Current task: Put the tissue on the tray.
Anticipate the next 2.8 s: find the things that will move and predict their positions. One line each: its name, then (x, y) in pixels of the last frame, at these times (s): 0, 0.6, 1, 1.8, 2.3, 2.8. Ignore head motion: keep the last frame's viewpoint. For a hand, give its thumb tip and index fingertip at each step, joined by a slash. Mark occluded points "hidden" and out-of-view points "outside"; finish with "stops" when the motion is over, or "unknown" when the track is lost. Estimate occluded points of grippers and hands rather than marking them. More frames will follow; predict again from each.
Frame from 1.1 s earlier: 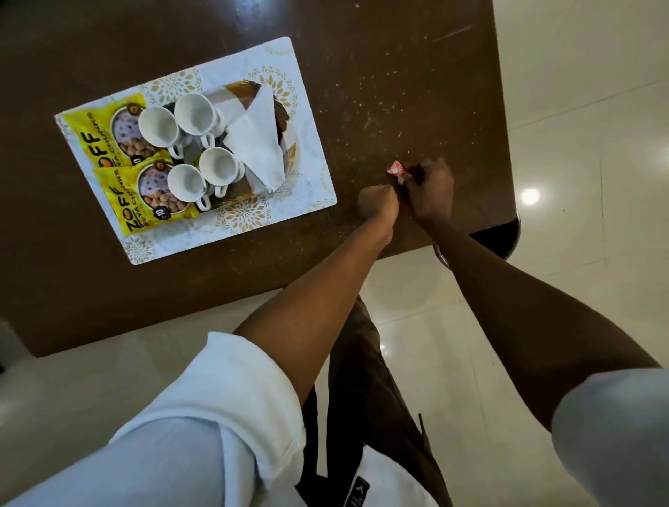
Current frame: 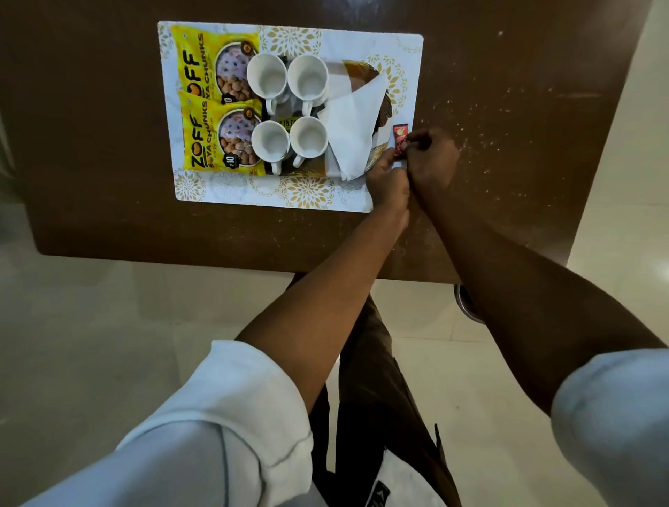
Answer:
left hand: (405, 174)/(399, 156) (383, 179)/(392, 166) (362, 185)/(351, 157) (313, 197)/(284, 177) (307, 186)/(292, 175) (277, 167)/(272, 170)
right hand: (413, 145)/(411, 137) (403, 126)/(414, 124) (370, 102)/(379, 84) (314, 134)/(316, 126) (315, 130)/(316, 124) (319, 124)/(323, 117)

